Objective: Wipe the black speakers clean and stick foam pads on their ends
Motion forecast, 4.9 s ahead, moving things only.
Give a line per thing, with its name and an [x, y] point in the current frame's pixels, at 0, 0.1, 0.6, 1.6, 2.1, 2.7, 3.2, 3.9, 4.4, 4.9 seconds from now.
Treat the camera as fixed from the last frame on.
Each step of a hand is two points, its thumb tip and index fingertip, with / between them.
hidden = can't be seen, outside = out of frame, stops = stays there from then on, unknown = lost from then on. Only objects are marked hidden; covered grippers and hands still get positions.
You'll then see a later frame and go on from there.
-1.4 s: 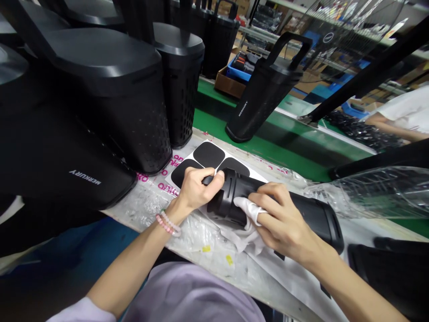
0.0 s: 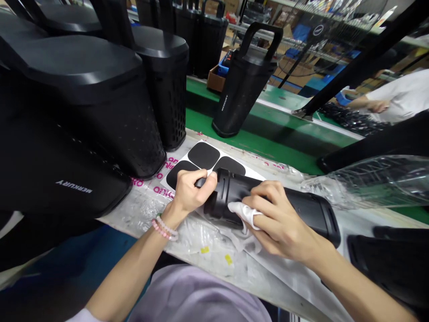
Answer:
white wiping cloth: [245, 221] [246, 219] [246, 218] [267, 224] [236, 262] [250, 231] [266, 228] [272, 225] [257, 220] [257, 218]
left hand: [215, 173]/[196, 191] [214, 174]/[197, 191] [214, 174]/[196, 191] [214, 173]/[197, 191] [213, 172]/[197, 188] [214, 165]/[199, 181] stops
right hand: [249, 212]/[245, 221] [249, 211]/[245, 221] [248, 210]/[246, 219] [275, 198]/[271, 206] [234, 274]/[219, 275] [244, 205]/[240, 206] [256, 195]/[250, 210] [257, 194]/[251, 208] [253, 193]/[244, 205] [252, 190]/[239, 199]

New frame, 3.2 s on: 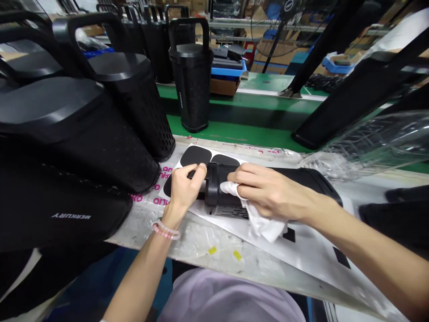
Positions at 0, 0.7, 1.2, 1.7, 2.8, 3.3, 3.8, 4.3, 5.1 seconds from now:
black speaker with handle: [267, 192] [266, 191] [266, 190] [267, 190] [269, 192] [268, 192] [268, 193] [267, 194] [260, 199]
white wiping cloth: [261, 217] [266, 214] [251, 211] [251, 209] [256, 205] [250, 207] [247, 208] [268, 198] [334, 218]
left hand: [203, 165]/[192, 183] [203, 165]/[193, 183] [203, 165]/[192, 183] [203, 165]/[192, 182] [203, 167]/[192, 185] [203, 168]/[192, 186] [203, 169]/[192, 187] [204, 170]/[193, 189] [201, 175]/[191, 193]
right hand: [246, 188]/[244, 203] [247, 186]/[244, 201] [243, 186]/[238, 199] [242, 183]/[231, 194] [236, 187]/[234, 198] [247, 188]/[236, 199] [249, 193]/[240, 203] [255, 171]/[250, 176] unknown

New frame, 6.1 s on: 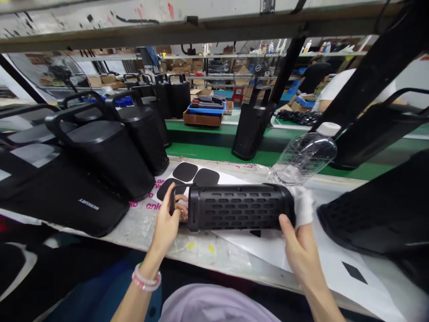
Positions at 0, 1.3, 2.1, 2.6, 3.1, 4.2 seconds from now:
black speaker with handle: [238, 207] [232, 223] [233, 211] [230, 211] [237, 217] [225, 219]
white wiping cloth: [303, 205] hidden [298, 214] [284, 181] [306, 228] [277, 200]
left hand: [183, 210]/[178, 188] [175, 199]/[176, 205] [179, 196]/[186, 198] [179, 202]/[187, 201] [180, 202]/[185, 206] [190, 239]/[178, 196]

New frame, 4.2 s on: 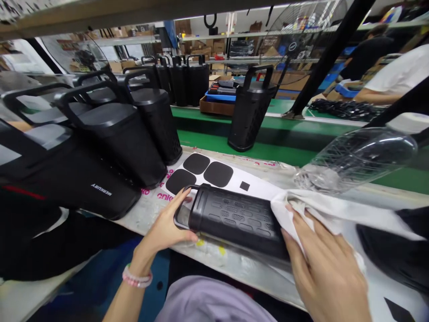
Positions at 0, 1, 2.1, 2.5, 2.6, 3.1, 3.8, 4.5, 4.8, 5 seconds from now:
black speaker with handle: [240, 222] [257, 225] [297, 214] [316, 264] [317, 267] [340, 238] [393, 216] [369, 181] [374, 214] [374, 212]
white wiping cloth: [315, 213] [344, 235] [298, 286] hidden hidden hidden outside outside outside outside
left hand: [200, 238]/[190, 189] [272, 264]/[301, 203] [256, 217]/[287, 193] [250, 268]/[290, 251] [251, 260]/[298, 257] [258, 189]/[260, 156] [306, 241]/[284, 167] [323, 214]/[297, 145] [310, 235]/[297, 145] [313, 223]/[287, 139]
right hand: [285, 237]/[285, 211] [347, 238]/[335, 234] outside/[341, 308] [365, 254]/[291, 259] [362, 259]/[284, 253] [358, 287]/[316, 211] [428, 211]/[390, 175] outside [426, 160]/[384, 154] [428, 153]/[377, 154]

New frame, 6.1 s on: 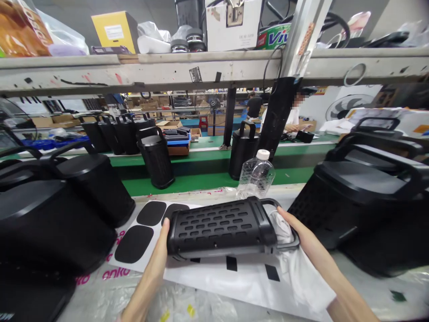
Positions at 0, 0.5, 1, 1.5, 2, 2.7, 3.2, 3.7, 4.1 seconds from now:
black speaker with handle: [223, 228] [215, 195] [163, 171] [192, 158] [189, 162] [189, 162] [189, 162] [189, 162] hidden
white wiping cloth: [295, 255] [307, 221] [222, 180] [196, 173] [239, 128] [256, 150] [248, 205] [264, 235] [264, 235]
black speaker with handle: [243, 155] [243, 155] [243, 155] [243, 155] [226, 153] [146, 196] [8, 231] [142, 198] [190, 186]
left hand: [166, 219]/[177, 216] [149, 197]/[157, 192] [145, 197]/[151, 190] [155, 200]/[162, 193] [163, 200]/[171, 196] [119, 217]/[153, 183] [55, 228]/[45, 196] unknown
right hand: [271, 208]/[263, 212] [301, 173]/[285, 181] [209, 138]/[211, 150] [192, 176]/[193, 171] [220, 124]/[224, 118] [241, 128]/[233, 128] [215, 226]/[220, 229] outside/[169, 286] [212, 269]/[209, 273]

